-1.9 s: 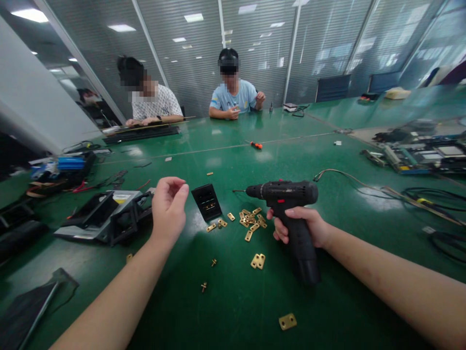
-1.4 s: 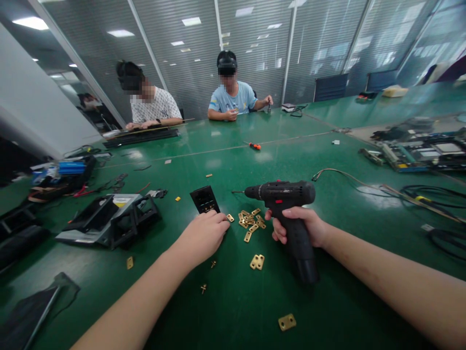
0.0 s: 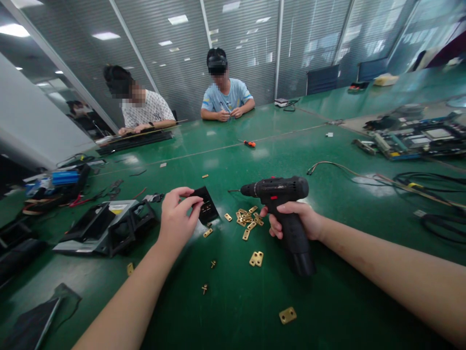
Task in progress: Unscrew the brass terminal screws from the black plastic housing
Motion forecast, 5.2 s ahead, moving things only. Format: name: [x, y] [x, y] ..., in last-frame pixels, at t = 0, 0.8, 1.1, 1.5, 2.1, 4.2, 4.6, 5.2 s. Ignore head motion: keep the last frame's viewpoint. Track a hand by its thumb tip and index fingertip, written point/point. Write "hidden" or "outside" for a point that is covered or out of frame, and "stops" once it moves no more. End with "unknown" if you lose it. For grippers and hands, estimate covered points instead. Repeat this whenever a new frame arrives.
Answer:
black cordless drill: [284, 203] [284, 203] [284, 203] [284, 203] [279, 206] [276, 245] [269, 245] [260, 245]
black plastic housing: [205, 205] [203, 206] [203, 206] [202, 206] [199, 205] [190, 205] [197, 207] [198, 207]
small brass terminal plate: hidden hidden hidden [202, 201] [200, 200] [191, 205] [197, 205] [198, 205]
left hand: [200, 202]/[202, 202] [201, 201]/[204, 201] [201, 201]/[205, 200] [204, 209]/[187, 191] [211, 210]/[202, 197] [169, 191]/[196, 195] [182, 190]/[200, 195] [185, 191]/[199, 195]
right hand: [278, 210]/[266, 214] [278, 210]/[265, 214] [278, 210]/[265, 214] [278, 210]/[265, 215] [276, 222]/[257, 215] [276, 279]/[251, 234] unknown

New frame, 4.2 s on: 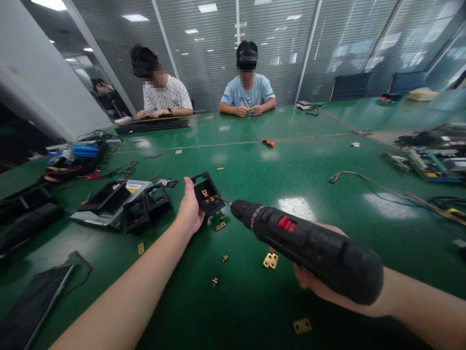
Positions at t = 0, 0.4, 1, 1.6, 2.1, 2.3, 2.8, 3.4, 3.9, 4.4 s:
black cordless drill: [306, 248] [299, 247] [288, 245] [287, 241] [285, 244] [286, 247] [287, 249] [284, 240] [280, 246] [282, 241]
left hand: [187, 176]/[211, 184] [199, 177]/[215, 185] [202, 178]/[214, 185] [217, 196]/[218, 187] [219, 204]/[219, 188] [218, 204]/[219, 188] [219, 204]/[219, 189] [207, 179]/[217, 184] [202, 179]/[213, 185] [202, 182]/[209, 190]

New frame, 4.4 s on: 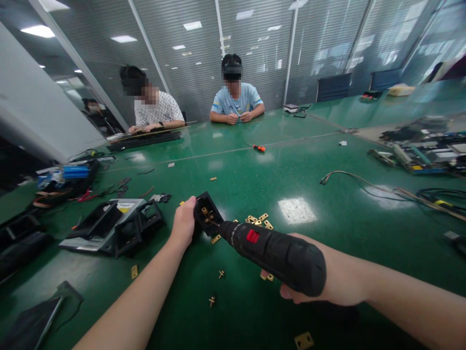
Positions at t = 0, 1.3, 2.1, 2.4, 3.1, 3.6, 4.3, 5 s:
black cordless drill: [275, 255] [266, 252] [267, 247] [267, 248] [267, 248] [265, 249] [269, 242] [272, 243]
left hand: [194, 196]/[203, 203] [191, 200]/[199, 209] [201, 204]/[204, 205] [202, 204]/[204, 206] [198, 201]/[204, 206] [196, 204]/[199, 203] [198, 201]/[202, 198] [203, 200]/[204, 195]
right hand: [284, 305]/[278, 286] [268, 319]/[267, 291] [273, 314]/[254, 260] [271, 308]/[260, 267] [275, 307]/[268, 275] [275, 310]/[264, 273] [274, 299]/[270, 276] [277, 290]/[282, 278]

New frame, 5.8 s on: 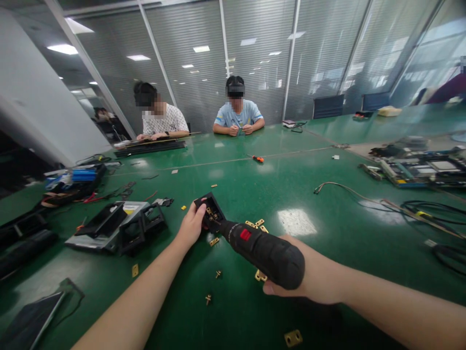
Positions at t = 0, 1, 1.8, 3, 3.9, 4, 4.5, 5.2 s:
black cordless drill: [264, 251] [269, 243] [268, 245] stops
left hand: [205, 205]/[207, 200] [206, 203]/[207, 199] [206, 203]/[207, 199] [206, 204]/[208, 200] [207, 203]/[208, 199] [207, 203]/[208, 199] [207, 203]/[208, 199] [213, 218]/[209, 201]
right hand: [264, 296]/[268, 273] [266, 285]/[254, 261] [266, 290]/[263, 272] [266, 293]/[277, 278] [266, 290]/[270, 277] [266, 291]/[268, 276] [264, 296]/[257, 271] [265, 293]/[255, 266]

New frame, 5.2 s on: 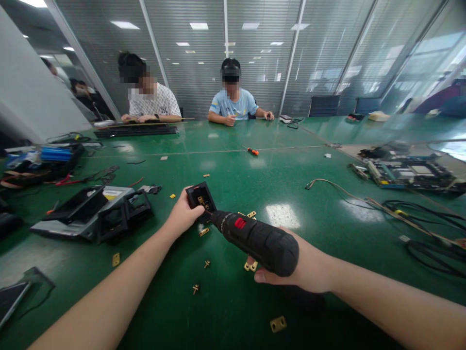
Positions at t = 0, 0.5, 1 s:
black cordless drill: [258, 240] [266, 238] [253, 300]
right hand: [254, 284]/[246, 257] [269, 281]/[264, 274] [271, 319]/[247, 282]

